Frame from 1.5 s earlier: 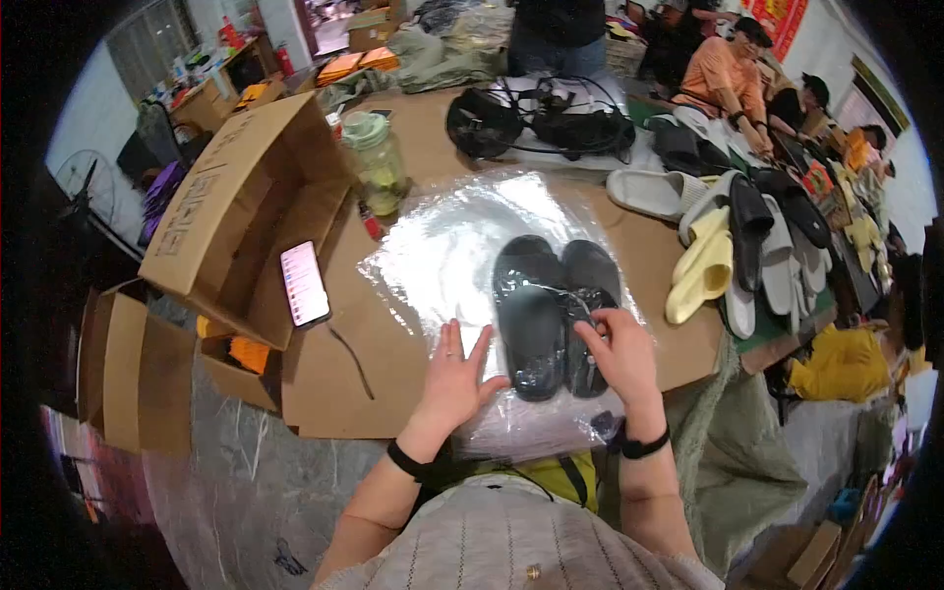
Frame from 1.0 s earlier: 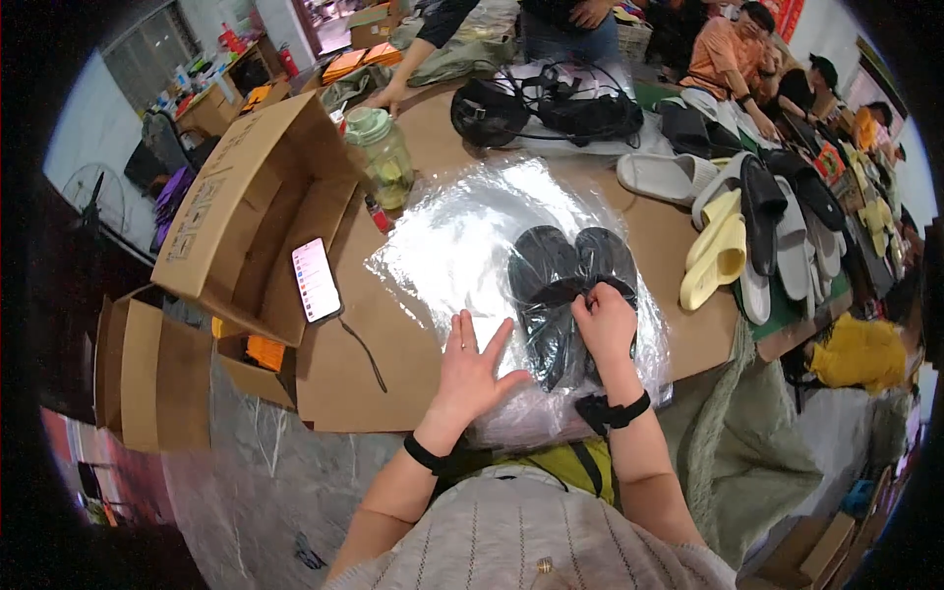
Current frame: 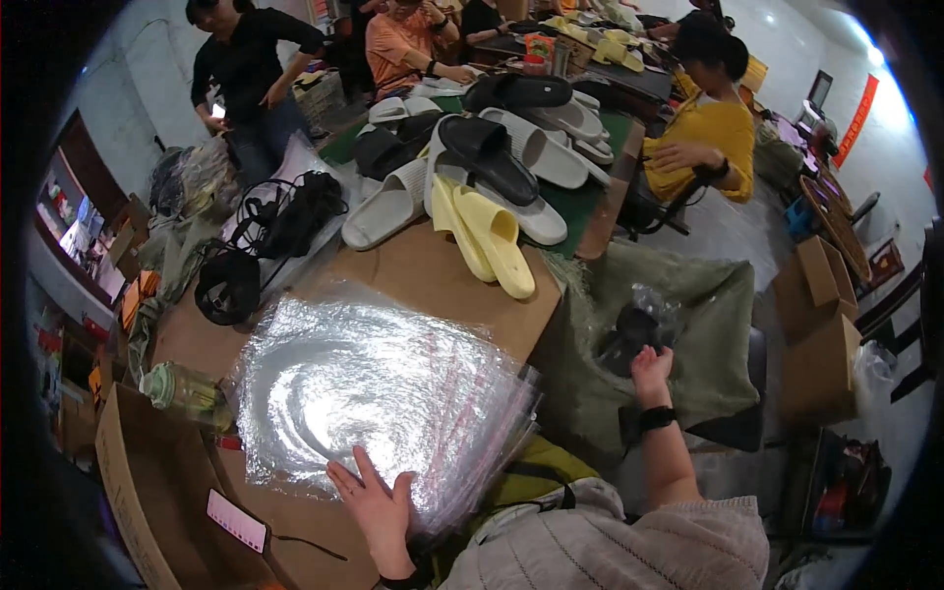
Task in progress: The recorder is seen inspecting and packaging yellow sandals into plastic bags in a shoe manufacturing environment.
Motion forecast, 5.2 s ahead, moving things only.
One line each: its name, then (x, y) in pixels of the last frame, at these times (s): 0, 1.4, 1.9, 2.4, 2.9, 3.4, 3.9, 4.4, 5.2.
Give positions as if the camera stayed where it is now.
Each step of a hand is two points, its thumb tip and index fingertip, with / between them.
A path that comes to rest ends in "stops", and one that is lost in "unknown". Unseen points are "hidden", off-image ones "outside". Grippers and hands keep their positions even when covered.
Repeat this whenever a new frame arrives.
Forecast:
yellow slide sandal: (459, 229) (459, 229) (392, 395) (438, 348) (425, 391) (442, 380) (467, 387) (497, 360) (470, 413)
yellow slide sandal: (494, 240) (410, 327) (410, 335) (460, 313) (463, 343) (476, 334) (497, 342) (528, 316) (508, 359)
clear plastic bag: (381, 401) (381, 401) (381, 401) (381, 401) (381, 401) (381, 401) (381, 401) (371, 389) (365, 388)
left hand: (406, 474)/(353, 449) (417, 465)/(363, 445) (418, 462)/(363, 442) (417, 470)/(366, 443) (420, 478)/(388, 449) (427, 473)/(402, 450) (444, 469)/(406, 438) (374, 443)/(383, 425) (390, 446)/(382, 424)
right hand: (658, 339)/(649, 336) (456, 368)/(431, 338) (400, 391)/(406, 354) (450, 344)/(470, 344) (437, 385)/(463, 373) (457, 375)/(481, 372) (486, 378)/(486, 368) (513, 366)/(512, 350) (493, 405)/(501, 390)

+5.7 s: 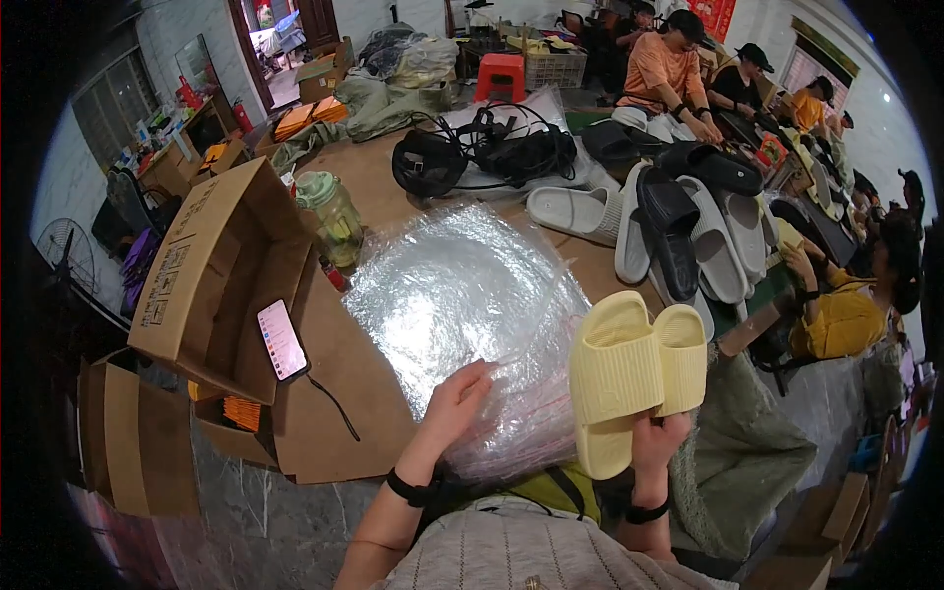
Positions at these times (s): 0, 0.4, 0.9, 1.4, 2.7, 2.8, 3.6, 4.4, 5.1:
yellow slide sandal: (612, 382) (602, 383) (534, 442) (528, 418) (513, 323) (506, 324) (489, 337) (498, 349) (727, 421)
yellow slide sandal: (679, 366) (668, 363) (592, 398) (584, 385) (570, 311) (563, 311) (551, 329) (554, 336) (769, 444)
clear plastic bag: (472, 324) (469, 327) (477, 321) (488, 321) (535, 331) (533, 331) (514, 337) (529, 351) (740, 453)
left hand: (485, 380)/(488, 368) (504, 408)/(495, 378) (478, 372)/(479, 364) (516, 405)/(525, 391) (529, 453)/(548, 446) (524, 446)/(542, 436) (475, 390)/(442, 356) (477, 405)/(428, 354) (470, 412)/(434, 357)
right hand: (641, 398)/(652, 381) (635, 395)/(646, 376) (569, 439)/(576, 417) (553, 415)/(568, 411) (537, 340)/(553, 350) (534, 338)/(548, 337) (527, 345)/(545, 330) (529, 344)/(537, 349) (726, 467)/(723, 451)

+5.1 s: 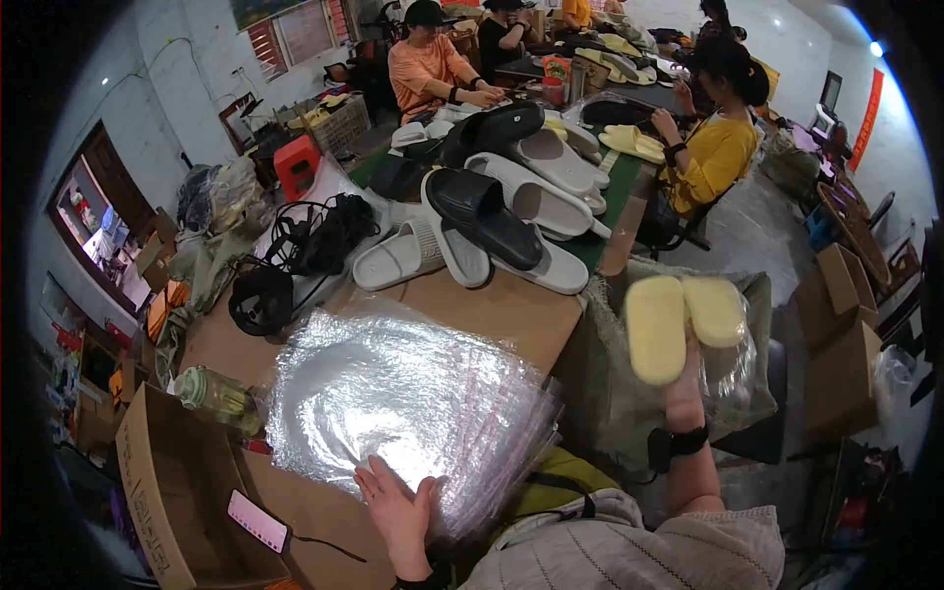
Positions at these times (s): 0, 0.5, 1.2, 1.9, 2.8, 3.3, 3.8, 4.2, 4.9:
black slide sandal: (482, 215) (482, 215) (466, 195) (437, 383) (408, 386) (417, 385) (465, 360) (470, 343) (551, 347)
black slide sandal: (494, 128) (494, 128) (494, 128) (389, 458) (394, 455) (390, 453) (428, 421) (439, 394) (531, 392)
left hand: (429, 482)/(368, 459) (444, 481)/(377, 461) (448, 479)/(384, 462) (447, 480)/(401, 459) (448, 476)/(401, 458) (451, 474)/(398, 453) (452, 477)/(389, 457) (441, 484)/(401, 457) (415, 468)/(413, 448)
right hand: (689, 362)/(677, 352) (590, 303)/(583, 301) (527, 251)/(527, 238) (482, 443)/(476, 428) (416, 424)/(427, 404) (403, 425)/(431, 406) (449, 399)/(466, 383) (465, 374)/(486, 370) (568, 380)/(557, 367)

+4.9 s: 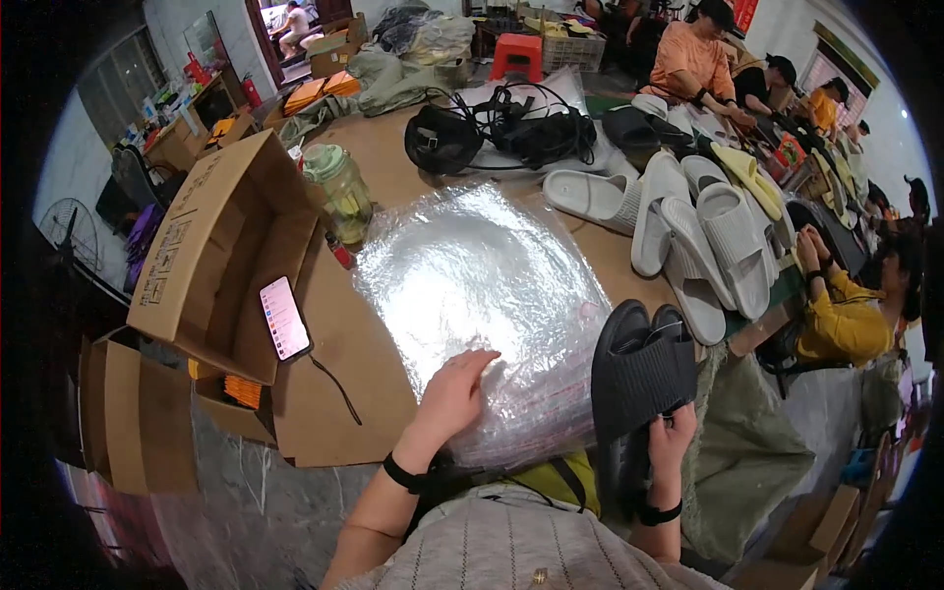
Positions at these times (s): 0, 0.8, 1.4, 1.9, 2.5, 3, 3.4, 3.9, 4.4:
black slide sandal: (671, 369) (599, 387) (623, 384) (636, 390) (607, 399) (587, 379) (566, 366) (566, 341) (558, 318)
black slide sandal: (625, 391) (544, 442) (561, 421) (576, 417) (544, 438) (520, 409) (496, 396) (498, 343) (492, 316)
clear plastic bag: (487, 314) (488, 308) (482, 311) (486, 312) (484, 314) (490, 319) (491, 314) (507, 330) (518, 327)
left hand: (481, 379)/(493, 360) (486, 364)/(490, 347) (497, 372)/(496, 353) (495, 366)/(502, 353) (514, 371)/(521, 357) (540, 402)/(552, 385) (538, 398)/(551, 381) (554, 426)/(573, 411) (509, 421)/(516, 385)
right hand: (659, 405)/(661, 388) (589, 448)/(603, 436) (598, 432)/(615, 424) (604, 422)/(622, 428) (581, 447)/(601, 449) (554, 420)/(565, 407) (546, 406)/(549, 395) (536, 367)/(552, 369) (543, 376)/(555, 341)

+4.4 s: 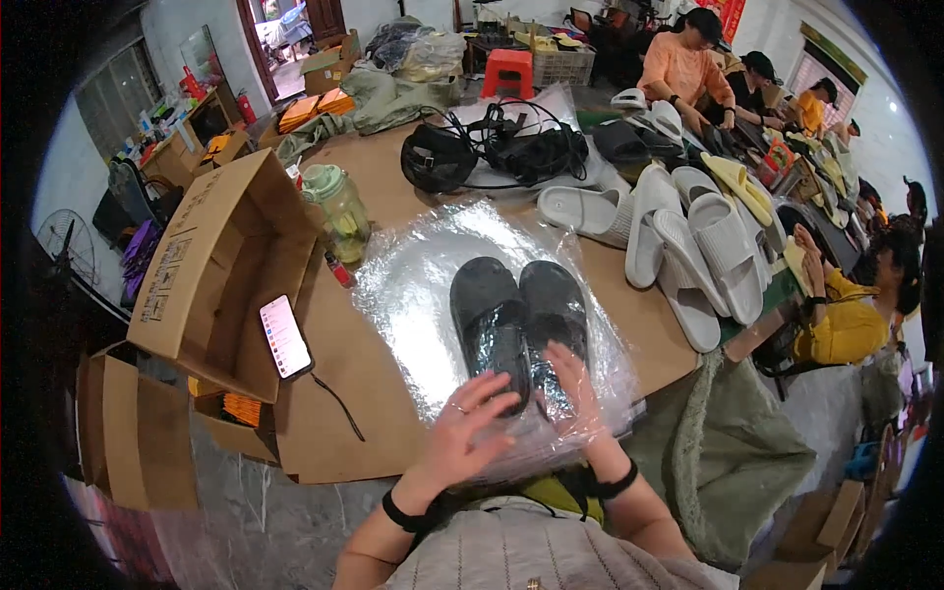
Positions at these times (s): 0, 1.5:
black slide sandal: (555, 332) (540, 313)
left hand: (510, 434)/(515, 398) (467, 412)/(442, 367)
right hand: (541, 389)/(552, 354) (504, 323)/(518, 326)

